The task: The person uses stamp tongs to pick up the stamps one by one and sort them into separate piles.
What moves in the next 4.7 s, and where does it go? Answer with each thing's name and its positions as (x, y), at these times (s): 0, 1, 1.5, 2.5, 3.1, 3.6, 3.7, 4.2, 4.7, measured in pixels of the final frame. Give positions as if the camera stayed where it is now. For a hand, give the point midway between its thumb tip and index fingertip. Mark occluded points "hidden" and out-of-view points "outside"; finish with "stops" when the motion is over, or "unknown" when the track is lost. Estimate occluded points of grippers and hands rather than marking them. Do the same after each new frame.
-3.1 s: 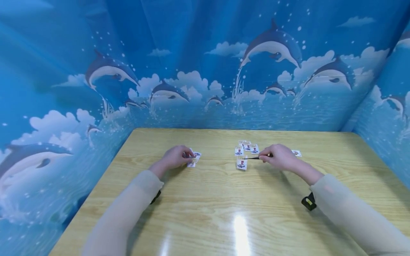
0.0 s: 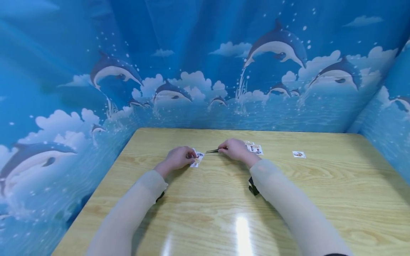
metal stamp tongs: (215, 151) (210, 151) (208, 152) (218, 150) (235, 157) (239, 167) (238, 168) (239, 171) (240, 171)
white stamp with dark figure: (199, 156) (199, 156) (199, 157) (206, 156) (222, 164) (225, 173) stops
left hand: (195, 160) (195, 160) (195, 160) (195, 160) (196, 159) (218, 174) (220, 177) stops
right hand: (217, 150) (212, 150) (211, 151) (221, 149) (239, 157) (243, 167) (243, 168) stops

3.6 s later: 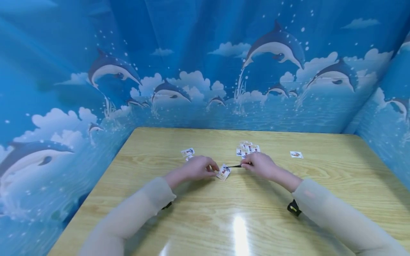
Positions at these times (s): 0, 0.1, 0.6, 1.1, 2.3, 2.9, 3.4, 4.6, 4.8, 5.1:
metal stamp tongs: (238, 166) (237, 168) (237, 171) (238, 171) (235, 173) (236, 177) (233, 174) (235, 176) (234, 176) (240, 170)
white stamp with dark figure: (224, 173) (224, 175) (224, 176) (225, 175) (225, 179) (223, 182) (222, 182) (223, 179) (224, 178) (228, 172)
left hand: (217, 174) (219, 176) (219, 178) (219, 178) (220, 179) (218, 178) (219, 178) (220, 179) (219, 178) (207, 167)
right hand: (241, 167) (241, 168) (241, 172) (241, 171) (239, 173) (240, 178) (236, 174) (238, 176) (238, 176) (244, 170)

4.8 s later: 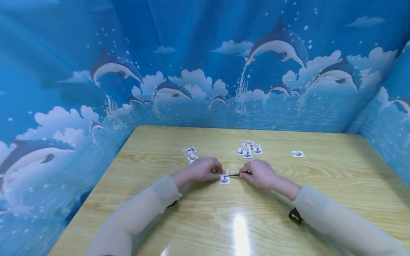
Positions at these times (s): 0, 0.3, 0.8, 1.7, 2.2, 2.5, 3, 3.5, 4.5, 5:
metal stamp tongs: (236, 175) (242, 169) (260, 158) (266, 151) (265, 153) (269, 151) (260, 148) (233, 149) (209, 157) (207, 157)
white stamp with dark figure: (225, 177) (230, 171) (248, 160) (254, 154) stops
left hand: (220, 176) (208, 165) (192, 158) stops
right hand: (240, 175) (246, 169) (265, 159) (269, 151) (269, 152) (273, 151) (263, 149) (235, 151) (211, 158) (208, 158)

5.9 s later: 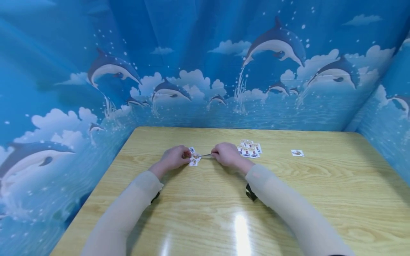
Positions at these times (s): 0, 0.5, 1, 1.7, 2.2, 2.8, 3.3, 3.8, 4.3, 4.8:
metal stamp tongs: (208, 155) (224, 151) (241, 164) (240, 172) (239, 172) (240, 173) (242, 172) (263, 164) (286, 160) (309, 155)
white stamp with orange picture: (196, 157) (211, 151) (225, 166) (227, 177) (227, 176) (227, 176) (230, 174) (247, 166) (270, 159) (292, 154)
left hand: (190, 160) (190, 160) (194, 159) (222, 176) (222, 177) (222, 177) (221, 175) (196, 161) (192, 163) (193, 163)
right hand: (211, 156) (227, 151) (245, 163) (245, 171) (244, 173) (244, 174) (247, 172) (267, 164) (292, 161) (314, 155)

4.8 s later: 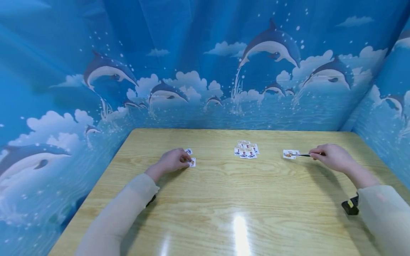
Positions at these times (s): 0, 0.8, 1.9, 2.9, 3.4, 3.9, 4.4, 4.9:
metal stamp tongs: (306, 155) (305, 154) (269, 148) (210, 154) (205, 159) (201, 159) (201, 158) (216, 157)
white stamp with orange picture: (192, 163) (192, 163) (192, 163) (192, 163) (192, 163) (191, 163) (191, 163) (205, 162)
left hand: (190, 164) (190, 163) (190, 163) (189, 163) (189, 164) (189, 164) (189, 164) (198, 167)
right hand: (310, 154) (309, 154) (273, 148) (213, 155) (207, 160) (203, 159) (203, 157) (219, 158)

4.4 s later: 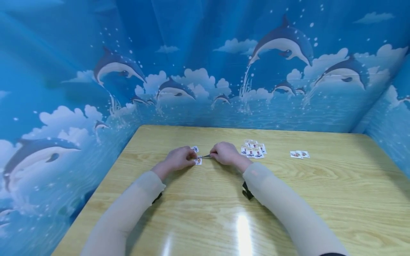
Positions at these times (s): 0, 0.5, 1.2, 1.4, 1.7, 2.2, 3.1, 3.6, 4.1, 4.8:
metal stamp tongs: (207, 156) (223, 156) (242, 173) (241, 174) (242, 174) (244, 179) (242, 179) (242, 179) (249, 173) (281, 162)
white stamp with orange picture: (198, 161) (212, 161) (230, 177) (230, 178) (230, 178) (231, 180) (230, 181) (230, 181) (236, 175) (265, 161)
left hand: (196, 162) (205, 165) (226, 181) (227, 181) (227, 181) (227, 181) (228, 182) (228, 182) (210, 162) (188, 153)
right hand: (209, 156) (226, 156) (246, 172) (246, 174) (247, 176) (248, 179) (246, 178) (246, 179) (254, 172) (287, 162)

